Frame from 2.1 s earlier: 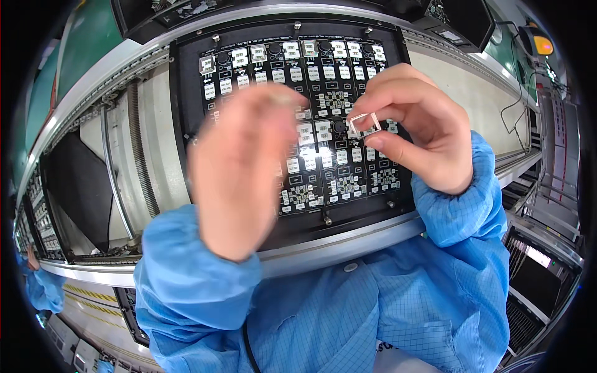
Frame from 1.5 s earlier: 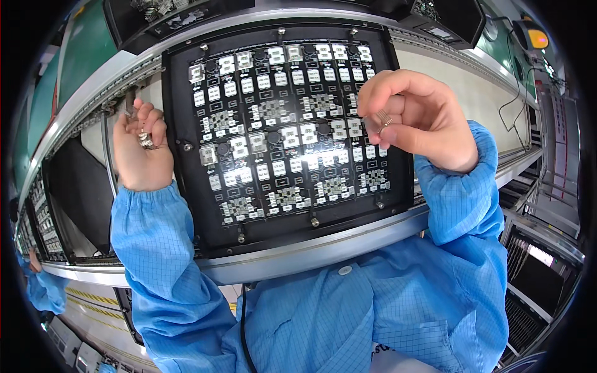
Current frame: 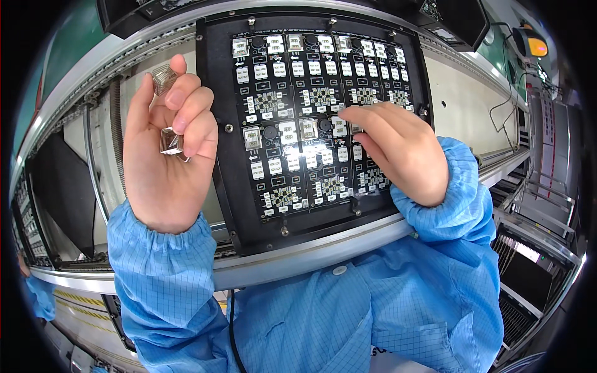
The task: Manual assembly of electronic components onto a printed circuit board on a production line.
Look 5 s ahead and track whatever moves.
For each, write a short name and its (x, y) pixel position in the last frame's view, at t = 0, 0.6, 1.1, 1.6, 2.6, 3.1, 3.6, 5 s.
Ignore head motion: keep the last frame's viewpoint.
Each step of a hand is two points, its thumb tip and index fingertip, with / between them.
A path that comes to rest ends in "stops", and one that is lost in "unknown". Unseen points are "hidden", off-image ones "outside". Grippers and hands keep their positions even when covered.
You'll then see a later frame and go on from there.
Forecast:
small metal shield cover: (356, 127) (353, 125) hidden hidden (337, 128) stops
small metal shield cover: (164, 79) (236, 90) (326, 147) (342, 146) (357, 158) (350, 161) (339, 137) (378, 145)
bunch of metal shield covers: (172, 143) (225, 171) (294, 193) (296, 186) (299, 174) (287, 163) hidden hidden
left hand: (148, 79)/(178, 59) (212, 81)/(264, 81) (313, 117)/(350, 151) (320, 125)/(350, 148) (356, 180)/(356, 163) (339, 153)/(344, 144) (331, 155)/(329, 121) (348, 163)/(360, 124)
right hand: (365, 136)/(350, 116) (366, 133)/(355, 108) (336, 180)/(325, 124) (342, 164)/(332, 129) (368, 146)/(361, 134) (356, 171)/(345, 141) (354, 154)/(339, 115) (382, 158)/(379, 128)

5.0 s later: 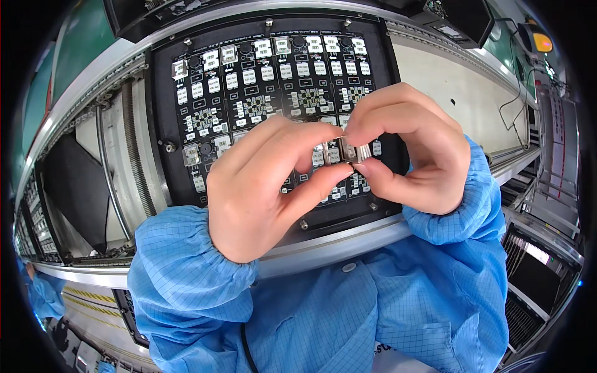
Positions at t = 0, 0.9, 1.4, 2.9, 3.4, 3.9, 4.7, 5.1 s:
small metal shield cover: (358, 151) (403, 82) (373, 52) (353, 51) (345, 51) (342, 52) (333, 45) (333, 45)
small metal shield cover: hidden hidden (159, 89) (162, 96) (165, 97) (188, 100) (278, 143) (373, 117)
bunch of metal shield covers: hidden (139, 140) (161, 144) (161, 156) (163, 159) (179, 163) (237, 207) (212, 176)
left hand: (330, 171)/(337, 129) (122, 93)/(139, 93) (143, 90)/(173, 84) (142, 94)/(177, 89) (142, 97)/(178, 91) (165, 99)/(206, 98) (262, 144)/(292, 146) (203, 132)/(221, 103)
right hand: (365, 165)/(357, 134) (415, 90)/(386, 68) (383, 55)/(369, 38) (362, 56)/(345, 34) (357, 59)/(341, 37) (353, 56)/(344, 41) (293, 136)/(266, 127) (378, 114)/(359, 102)

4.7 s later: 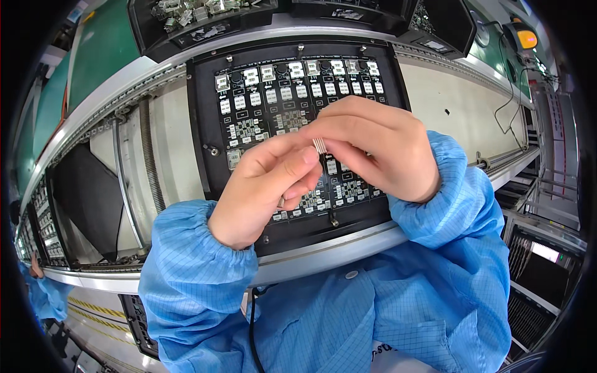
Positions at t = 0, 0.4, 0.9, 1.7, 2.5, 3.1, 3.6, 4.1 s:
small metal shield cover: (319, 145) (388, 125) (372, 136) (363, 135) (362, 138) hidden hidden hidden
bunch of metal shield covers: (282, 200) (258, 174) (245, 167) (248, 160) (221, 96) hidden hidden hidden
left hand: (308, 145)/(327, 149) (252, 134)/(266, 111) (245, 125)/(257, 107) (244, 120)/(264, 108) (219, 8)/(258, 24) unknown
right hand: (331, 139)/(315, 130) (392, 123)/(377, 113) (384, 141)/(372, 124) (370, 142)/(354, 124) (367, 148)/(363, 129) (400, 110)/(399, 93) (401, 109)/(399, 97) (404, 108)/(404, 94)

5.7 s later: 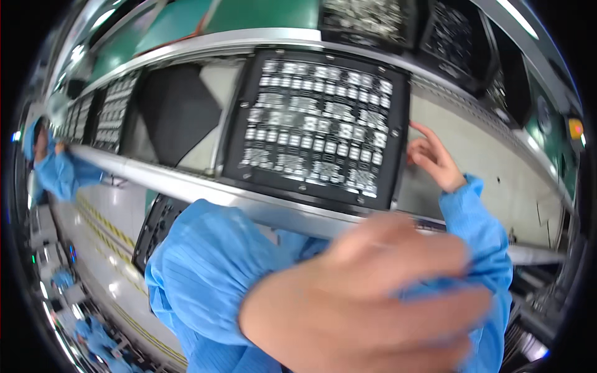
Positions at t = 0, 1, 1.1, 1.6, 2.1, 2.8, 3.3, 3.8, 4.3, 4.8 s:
black carrier tray with cutouts: (160, 233) (190, 251) (179, 260) (258, 107) (510, 127) (466, 168) (442, 165) (395, 130) (371, 93) (371, 93)
left hand: (425, 344)/(472, 309) (127, 257)/(128, 268) (116, 270)/(115, 280) unknown
right hand: (414, 157)/(411, 124) (436, 140)/(430, 117) (436, 140)/(430, 117) (467, 237)/(481, 161) (564, 238)/(553, 221) (527, 199)/(517, 196) (518, 186)/(508, 184) (541, 220)/(547, 213) (527, 347)/(526, 347) (528, 350)/(531, 347)

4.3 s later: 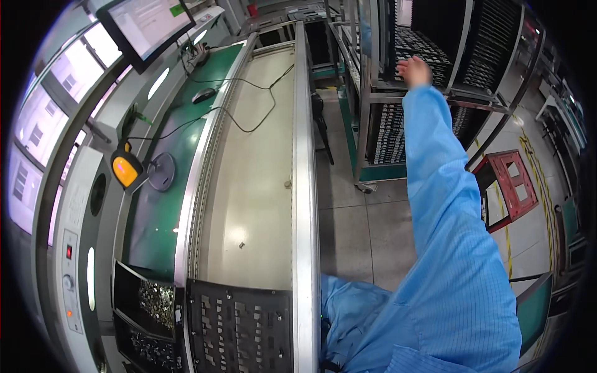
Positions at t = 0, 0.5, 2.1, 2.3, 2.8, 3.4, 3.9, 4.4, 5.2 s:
black carrier tray with cutouts: (241, 336) (241, 336) (241, 336) (241, 336) (241, 336) (241, 336) (241, 336) (269, 320) (253, 305)
black printed circuit board panel: hidden hidden (256, 368) (241, 369) outside outside (206, 216) (210, 228) (171, 199)
right hand: (409, 59)/(409, 57) (409, 44)/(404, 43) (253, 289)/(238, 292) (247, 286)/(238, 293) (246, 327)/(241, 321) (252, 305)/(229, 307) (269, 245)/(258, 233) (253, 212)/(247, 213) (217, 181)/(212, 188)

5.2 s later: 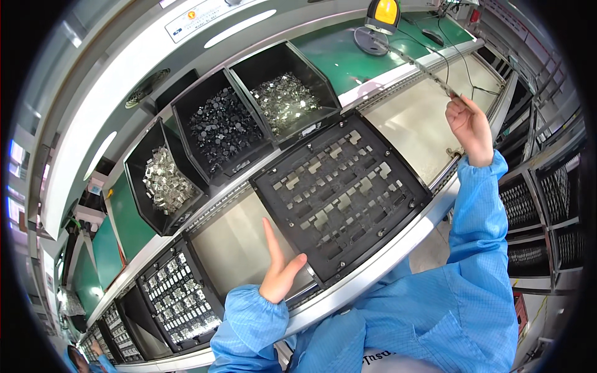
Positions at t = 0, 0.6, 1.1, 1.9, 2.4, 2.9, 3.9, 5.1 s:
black carrier tray with cutouts: (340, 196) (299, 218) stops
black printed circuit board panel: (415, 63) (404, 103) (368, 189) (341, 192) (324, 201) (319, 204) (308, 208) (310, 209)
left hand: (304, 257)/(265, 220) (356, 258)/(323, 188) (298, 237)/(301, 200) (288, 261)/(282, 235) (331, 281)/(321, 254) (318, 269)/(313, 239) (282, 263)/(263, 232) (300, 272)/(291, 237)
right hand: (461, 95)/(454, 94) (446, 169)/(442, 145) (444, 144)/(395, 134) (387, 160)/(376, 143) (395, 154)/(381, 140) (382, 225)/(351, 180) (373, 209)/(355, 180) (378, 236)/(350, 200)

